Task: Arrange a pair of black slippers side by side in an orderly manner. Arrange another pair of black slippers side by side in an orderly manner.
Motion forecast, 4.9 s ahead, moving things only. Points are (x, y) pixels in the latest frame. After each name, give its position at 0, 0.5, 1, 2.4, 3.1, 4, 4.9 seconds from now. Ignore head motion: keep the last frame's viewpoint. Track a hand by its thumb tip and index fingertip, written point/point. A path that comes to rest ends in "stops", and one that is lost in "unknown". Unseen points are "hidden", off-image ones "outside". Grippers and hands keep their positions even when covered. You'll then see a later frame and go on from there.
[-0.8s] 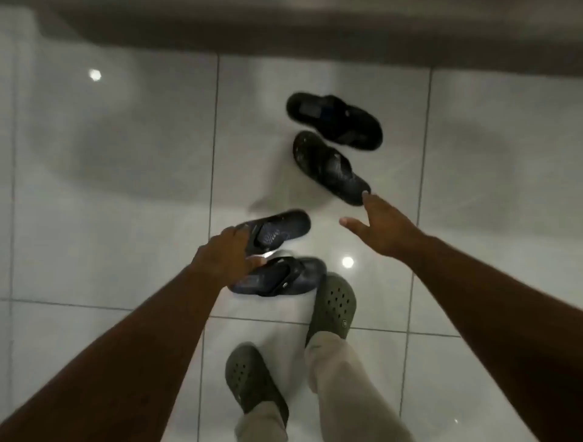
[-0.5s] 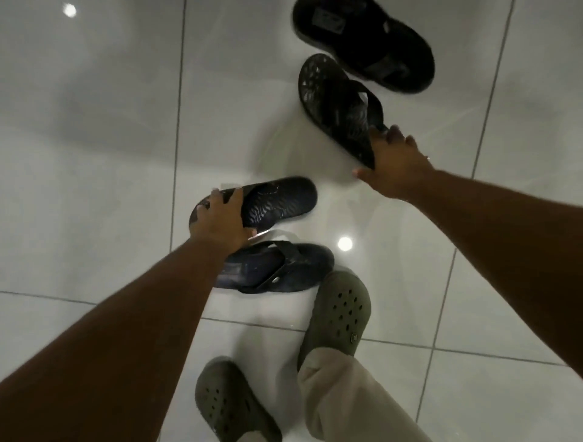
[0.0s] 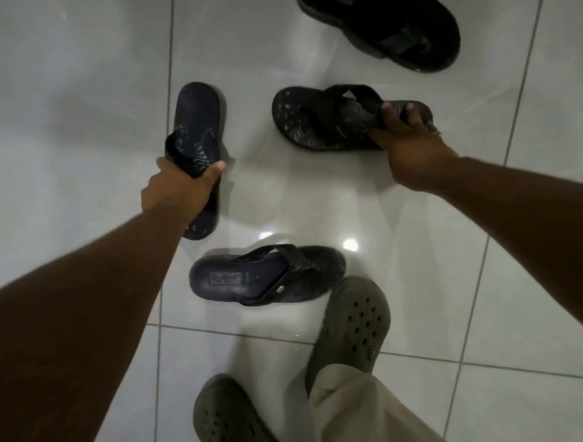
black flip-flop with worn patterned footbed: (196, 159) (195, 164) (196, 173) stops
black flip-flop with worn patterned footbed: (351, 119) (291, 156) (248, 165) stops
black flip-flop with gray heel label: (268, 274) (268, 274) (268, 274) (330, 279) (362, 161) (365, 135) (417, 182)
black flip-flop with gray heel label: (381, 23) (381, 23) (381, 23) (381, 23) (564, 92) (542, 139) (519, 199)
left hand: (222, 166)/(175, 170) (215, 169)/(178, 176) (207, 185)/(177, 180) (390, 268)/(351, 269) (409, 190)/(384, 175) (395, 173)/(379, 155) (442, 227)/(424, 209)
right hand: (400, 154)/(372, 127) (282, 195)/(280, 148) (234, 204)/(251, 153) (415, 102)/(441, 38) (473, 168)/(477, 137) (495, 166)/(523, 122) (465, 224)/(491, 188)

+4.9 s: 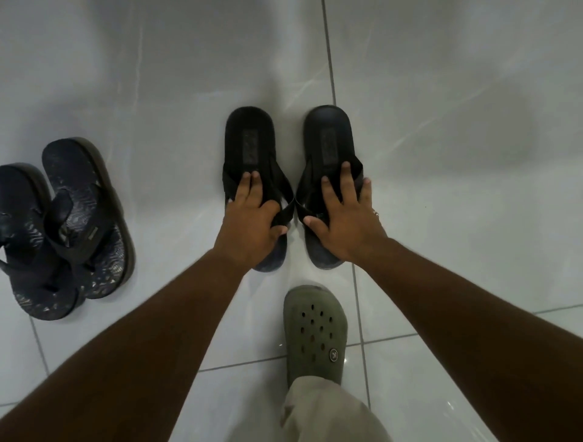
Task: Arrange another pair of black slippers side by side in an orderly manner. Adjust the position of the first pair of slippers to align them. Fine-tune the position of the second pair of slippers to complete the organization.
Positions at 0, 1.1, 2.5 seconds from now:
black flip-flop with worn patterned footbed: (27, 243) outside hidden
black flip-flop with worn patterned footbed: (87, 219) (8, 228) outside
black flip-flop with gray heel label: (257, 188) (112, 224) (255, 196)
black flip-flop with gray heel label: (329, 186) (123, 239) (326, 194)
left hand: (288, 225)/(275, 211) outside (275, 235)/(273, 176)
right hand: (306, 217)/(326, 176) (34, 269)/(21, 222) (312, 243)/(323, 188)

